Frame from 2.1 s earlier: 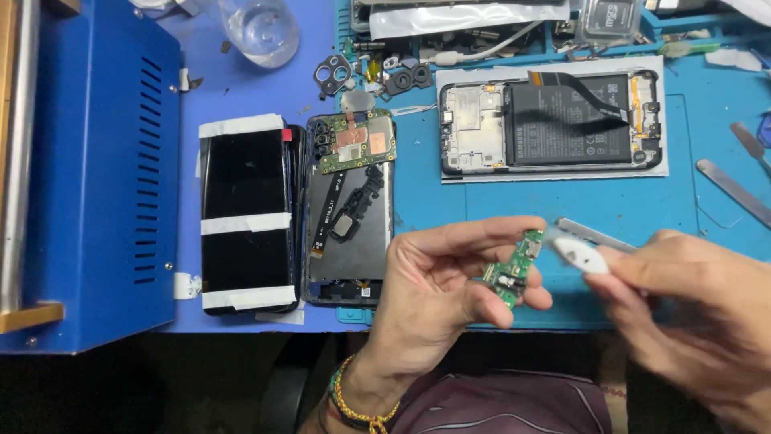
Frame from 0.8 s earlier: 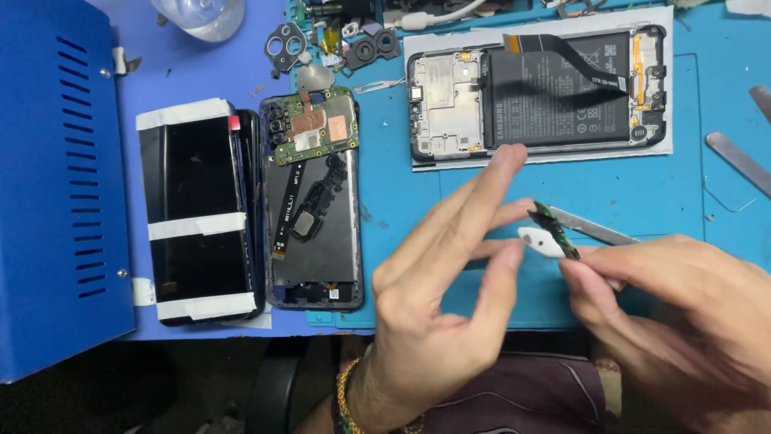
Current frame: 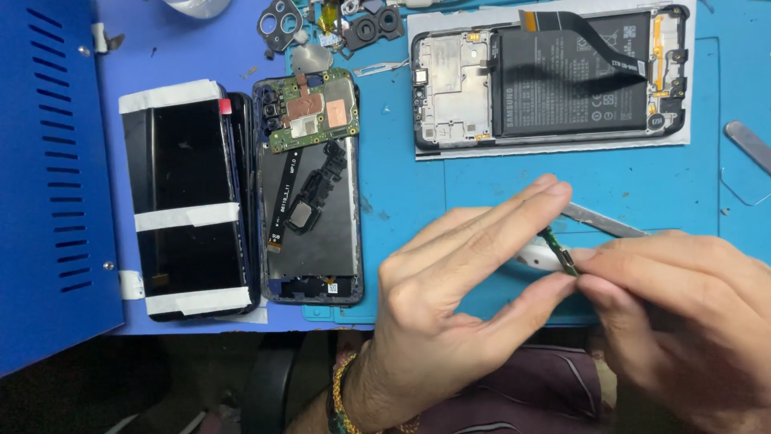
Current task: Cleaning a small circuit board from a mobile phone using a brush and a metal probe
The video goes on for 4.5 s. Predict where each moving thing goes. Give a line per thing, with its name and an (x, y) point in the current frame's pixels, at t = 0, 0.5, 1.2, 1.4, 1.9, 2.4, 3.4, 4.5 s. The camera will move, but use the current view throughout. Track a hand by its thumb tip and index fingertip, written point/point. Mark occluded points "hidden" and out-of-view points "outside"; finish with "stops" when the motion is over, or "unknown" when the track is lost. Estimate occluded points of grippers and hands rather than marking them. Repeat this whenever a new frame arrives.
small green circuit board: (558, 251) (550, 242) (551, 253) (560, 252) (567, 259) (572, 262) (579, 268) hidden
white cut-off toothbrush: (546, 257) (708, 187) (706, 194) stops
metal scalpel probe: (622, 229) (622, 229) (749, 292) (756, 278) (647, 306) (624, 308) (611, 294) (609, 296)
left hand: (571, 266)/(559, 202) (571, 256)/(538, 195) (570, 265)/(536, 212) (576, 261)/(543, 222) (579, 265)/(552, 234) (577, 261)/(561, 237) (577, 263)/(568, 246) (570, 289)/(585, 258)
right hand: (590, 279)/(596, 261) (713, 258)/(708, 229) (724, 277)/(721, 277) (736, 278)/(708, 261) (722, 333)/(640, 296) (611, 361)/(599, 280) (669, 344)/(613, 287) (688, 343)/(622, 298)

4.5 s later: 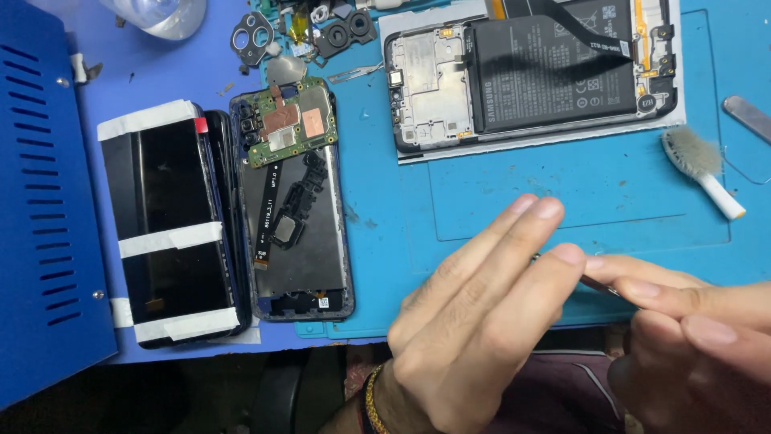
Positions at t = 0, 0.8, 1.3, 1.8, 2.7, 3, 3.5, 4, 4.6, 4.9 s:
metal scalpel probe: (612, 292) (610, 299) (610, 295) (614, 300) (629, 310) (619, 303) (615, 301) (608, 295) (590, 267) (599, 271)
left hand: (556, 288)/(571, 253) (568, 268)/(536, 242) (560, 270)/(560, 253) (563, 270)/(539, 248) (576, 270)/(539, 230) (565, 260)/(541, 230) (556, 263)/(544, 233) (555, 256)/(552, 237) (543, 269)/(553, 228) (552, 255)/(551, 224)
right hand: (704, 336)/(629, 292) (667, 348)/(618, 292) (657, 358)/(647, 301) (653, 342)/(620, 288) (660, 319)/(582, 276) (699, 349)/(632, 296) (700, 346)/(634, 296) (690, 340)/(619, 290) (616, 258)/(589, 264) (640, 270)/(630, 281)

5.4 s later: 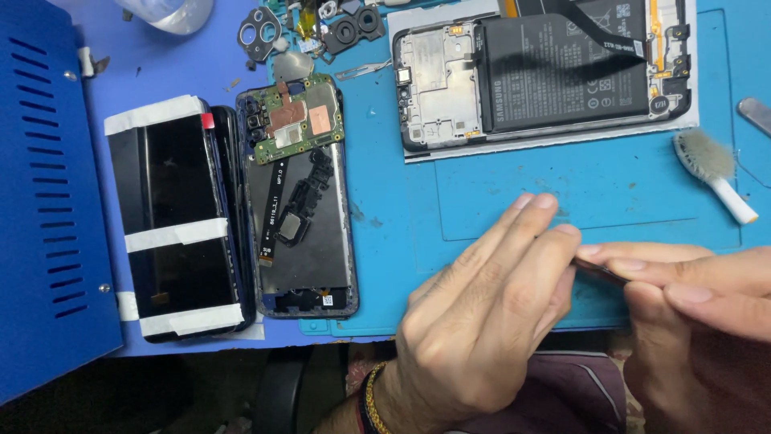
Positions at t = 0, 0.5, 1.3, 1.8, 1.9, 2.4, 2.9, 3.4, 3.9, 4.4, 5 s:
small green circuit board: hidden (572, 259) (571, 264) (572, 260) (571, 259) (572, 267) (576, 269) (573, 269) (577, 270) (581, 273) (583, 271)
metal scalpel probe: (612, 275) (614, 275) (665, 284) (649, 290) (646, 288) (642, 293) (639, 294) (644, 299) (657, 308) (660, 303) (651, 301)
left hand: (565, 256)/(567, 231) (570, 263)/(564, 227) (581, 267)/(556, 233) (580, 265)/(555, 232) (580, 266)/(554, 232) (593, 261)/(549, 233) (584, 272)/(565, 239) (592, 267)/(554, 238) (594, 272)/(554, 241) (589, 271)/(566, 236) (585, 270)/(566, 238)
right hand: (644, 275)/(615, 272) (660, 274)/(619, 275) (721, 289)/(681, 288) (703, 310)/(736, 300) (692, 300)/(711, 300) (689, 309)/(714, 298) (692, 299)/(652, 297) (721, 318)/(693, 286) (748, 332)/(660, 297) (744, 339)/(664, 293) (733, 334)/(656, 291)

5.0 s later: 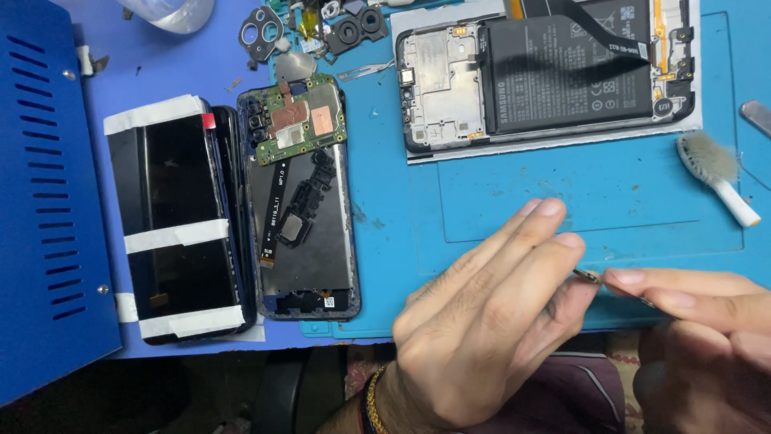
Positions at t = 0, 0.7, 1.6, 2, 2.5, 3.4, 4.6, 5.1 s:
metal scalpel probe: (651, 304) (637, 300) (653, 309) (666, 320) (642, 310) hidden (691, 307) (692, 317)
left hand: (586, 274)/(567, 241) (583, 267)/(560, 240) (595, 274)/(562, 245) (600, 271)/(569, 246) (590, 275)/(575, 246) (557, 317)/(590, 251) (598, 285)/(549, 239) (603, 289)/(552, 245)
right hand: (732, 337)/(655, 294) (717, 336)/(643, 296) (747, 336)/(659, 303) (681, 333)/(626, 291) (688, 369)/(651, 294) (684, 321)/(670, 301) (727, 291)/(681, 307) (759, 334)/(705, 293)

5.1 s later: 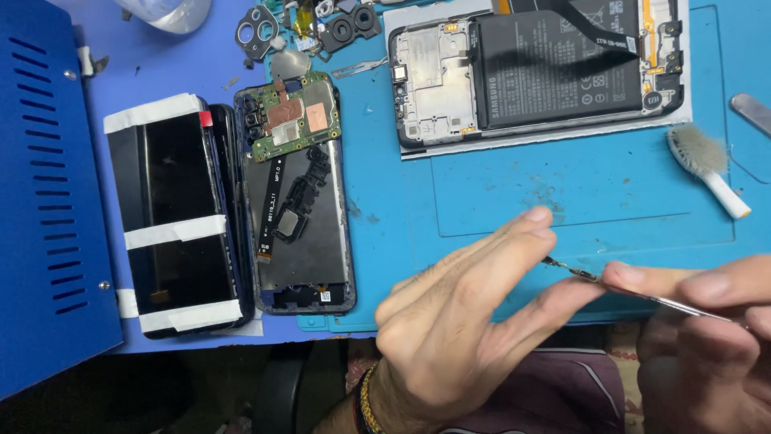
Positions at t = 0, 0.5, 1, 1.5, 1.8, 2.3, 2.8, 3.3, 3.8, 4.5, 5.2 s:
small green circuit board: (569, 269) (580, 258) (592, 247) (570, 263) (575, 264) (575, 266) (576, 275) (581, 297) (579, 335) (576, 389) (583, 394)
metal scalpel probe: (687, 309) (688, 294) (704, 289) (666, 305) (650, 296) (638, 292) (635, 284) (659, 291) (699, 338) hidden hidden
left hand: (593, 278)/(542, 235) (591, 279)/(575, 264) (605, 294)/(593, 267) (594, 290)/(561, 228) (589, 278)/(562, 234) (589, 278)/(565, 239) (580, 274)/(579, 242) (603, 338)/(591, 245) (594, 404)/(613, 293) outside/(610, 338) outside/(621, 341)
right hand: (752, 324)/(700, 285) (757, 307)/(673, 276) outside/(715, 277) (725, 324)/(749, 298) (692, 307)/(728, 296) (675, 307)/(720, 295) (690, 300)/(719, 287) (728, 307)/(728, 281) (717, 329)/(736, 310) (756, 355)/(734, 307) (759, 334)/(734, 292)

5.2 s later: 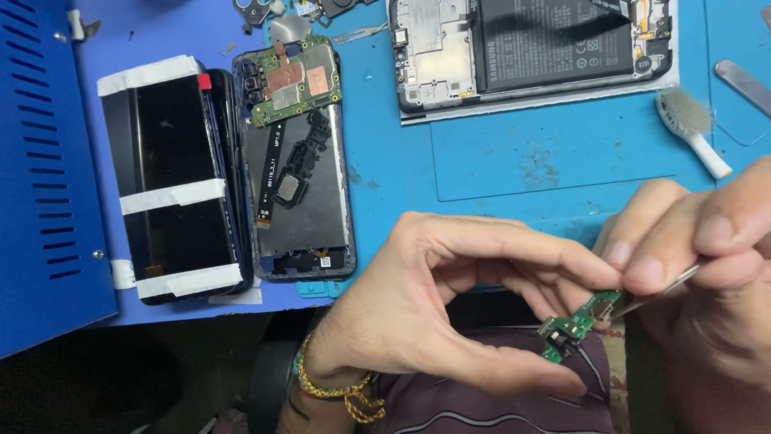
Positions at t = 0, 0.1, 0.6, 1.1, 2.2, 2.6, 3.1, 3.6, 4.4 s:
small green circuit board: (577, 325) (577, 324) (552, 222) (537, 213) (565, 256) (562, 266) (566, 248) (560, 251) (564, 241)
white cut-off toothbrush: (693, 135) (693, 135) (693, 135) (727, 121) (609, 220) (602, 236) (605, 208) (597, 212) (759, 162)
metal scalpel probe: hidden hidden (644, 221) (608, 211) stops
left hand: (578, 397)/(612, 279) (580, 396)/(613, 278) (584, 266)/(544, 179) (573, 255)/(522, 177) (577, 311)/(585, 220) (580, 317)/(588, 219) (582, 306)/(582, 209) (581, 304)/(579, 214) (579, 302)/(575, 209)
right hand: (738, 264)/(715, 237) (764, 246)/(735, 220) (676, 237)/(656, 200) (724, 148)/(727, 140) (619, 236)/(638, 230) (617, 255)/(626, 236) (625, 238)/(632, 213) (620, 234)/(626, 239) (733, 209)/(722, 203)

